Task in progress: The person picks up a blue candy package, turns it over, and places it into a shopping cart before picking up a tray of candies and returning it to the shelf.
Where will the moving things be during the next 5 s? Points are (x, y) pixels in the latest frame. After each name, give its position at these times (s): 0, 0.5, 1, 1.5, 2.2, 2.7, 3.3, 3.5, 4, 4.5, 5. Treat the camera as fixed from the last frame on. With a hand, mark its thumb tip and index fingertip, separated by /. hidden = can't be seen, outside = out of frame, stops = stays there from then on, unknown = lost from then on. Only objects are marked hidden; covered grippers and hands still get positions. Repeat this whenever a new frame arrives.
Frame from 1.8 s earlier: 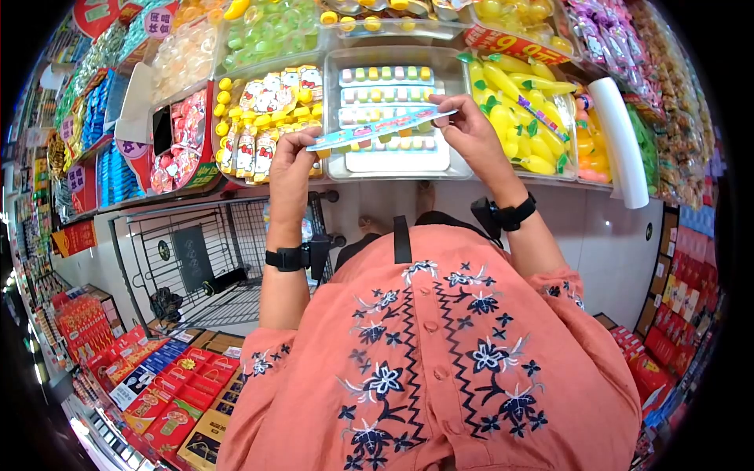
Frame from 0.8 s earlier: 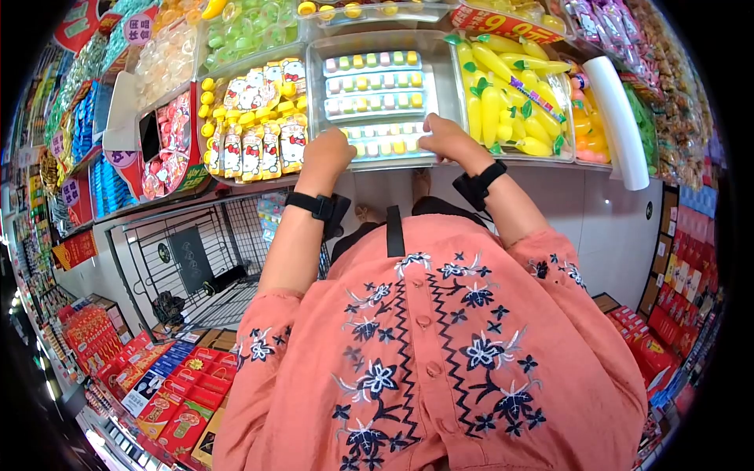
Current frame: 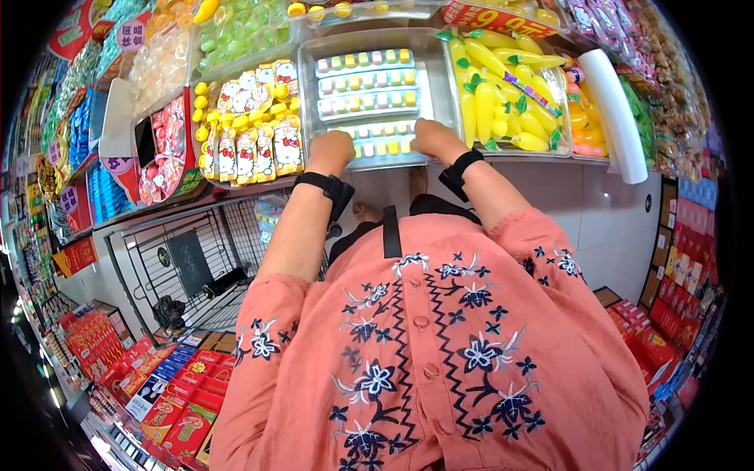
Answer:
left hand: (345, 147)/(344, 149) (345, 148)/(343, 148) (346, 147)/(344, 149) (351, 134)/(351, 130) (357, 135)/(350, 128) (355, 134)/(351, 129) (355, 135)/(352, 130) (356, 138)/(352, 131) (357, 140)/(352, 130) (362, 148)/(359, 143) (357, 143)/(354, 139)
right hand: (420, 141)/(419, 138) (420, 141)/(418, 139) (418, 139)/(419, 139) (416, 127)/(415, 125) (413, 133)/(410, 125) (411, 134)/(409, 126) (414, 133)/(412, 129) stops

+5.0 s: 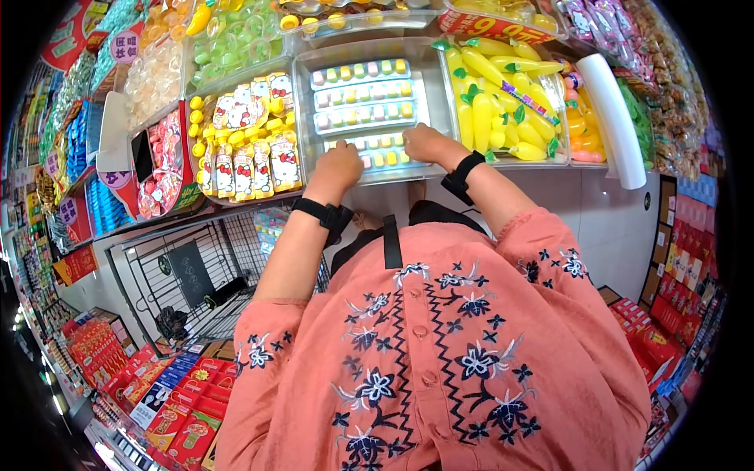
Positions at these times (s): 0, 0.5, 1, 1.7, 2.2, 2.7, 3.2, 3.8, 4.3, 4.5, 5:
left hand: (354, 158)/(351, 153) (353, 157)/(349, 153) (351, 164)/(348, 164) (352, 165)/(348, 167) (343, 144)/(337, 143) (348, 153)/(345, 145) stops

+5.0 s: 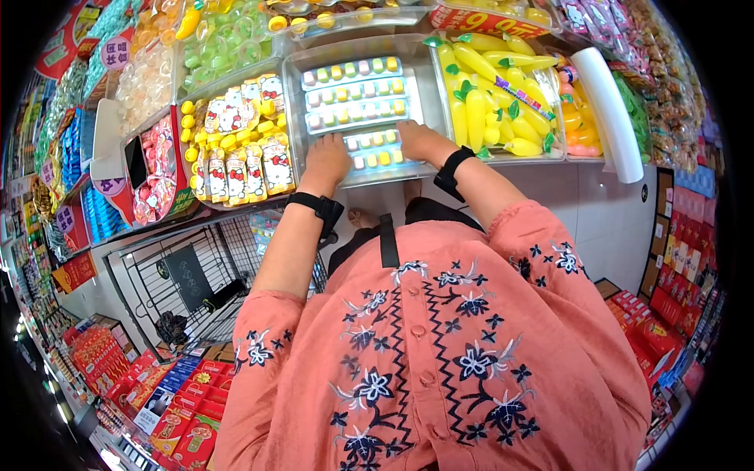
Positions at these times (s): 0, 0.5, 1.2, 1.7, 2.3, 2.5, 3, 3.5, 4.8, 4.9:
blue marshmallow strip pack: (363, 139) (363, 140) (362, 140) (363, 139) (361, 142) (361, 142) (361, 142) (361, 142) (332, 146) (330, 145)
left hand: (343, 153)/(337, 139) (341, 150)/(337, 139) (341, 160)/(336, 156) (335, 158)/(331, 156) (297, 159)/(299, 152) (298, 158)/(299, 151) (301, 160)/(301, 151) (285, 163)/(284, 152) (254, 251)/(252, 242) (256, 252)/(255, 243)
right hand: (406, 147)/(402, 132) (406, 148)/(403, 132) (407, 147)/(397, 132) (412, 149)/(405, 142) (413, 158)/(411, 158) (413, 159)/(411, 159) (412, 160)/(411, 158) (410, 128)/(402, 118) (337, 146)/(330, 141) (335, 149)/(331, 144)

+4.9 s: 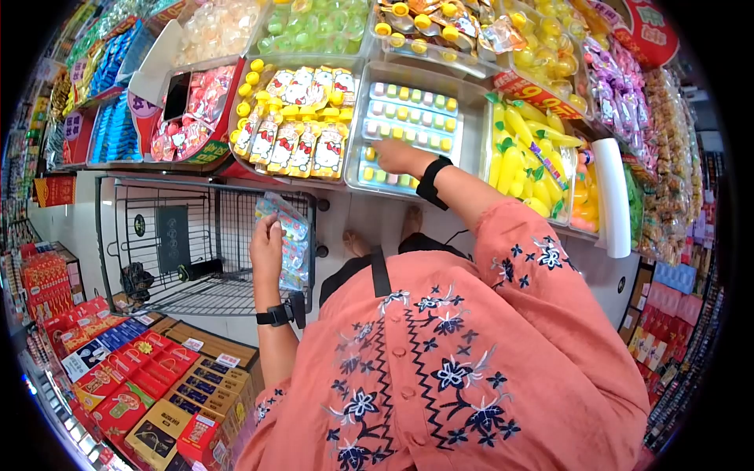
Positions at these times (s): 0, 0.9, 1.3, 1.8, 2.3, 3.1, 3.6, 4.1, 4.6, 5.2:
blue marshmallow strip pack: (376, 154) (377, 154) (406, 160) stops
left hand: (277, 225)/(276, 217) (286, 220)/(284, 213) (302, 153)/(303, 142) (398, 96)/(390, 82) (393, 97)/(386, 85) (392, 103)/(385, 85) (412, 126)/(411, 109) (413, 128)/(412, 113) (411, 125)/(410, 114) (395, 108)/(384, 96)
right hand: (382, 157)/(377, 153) (384, 157)/(379, 151) (424, 126)/(420, 121) (451, 116)/(449, 100) (456, 115)/(452, 99) (455, 115)/(457, 98) (456, 122)/(458, 115) (456, 123)/(457, 119) (450, 121)/(444, 120) (454, 114)/(451, 116)

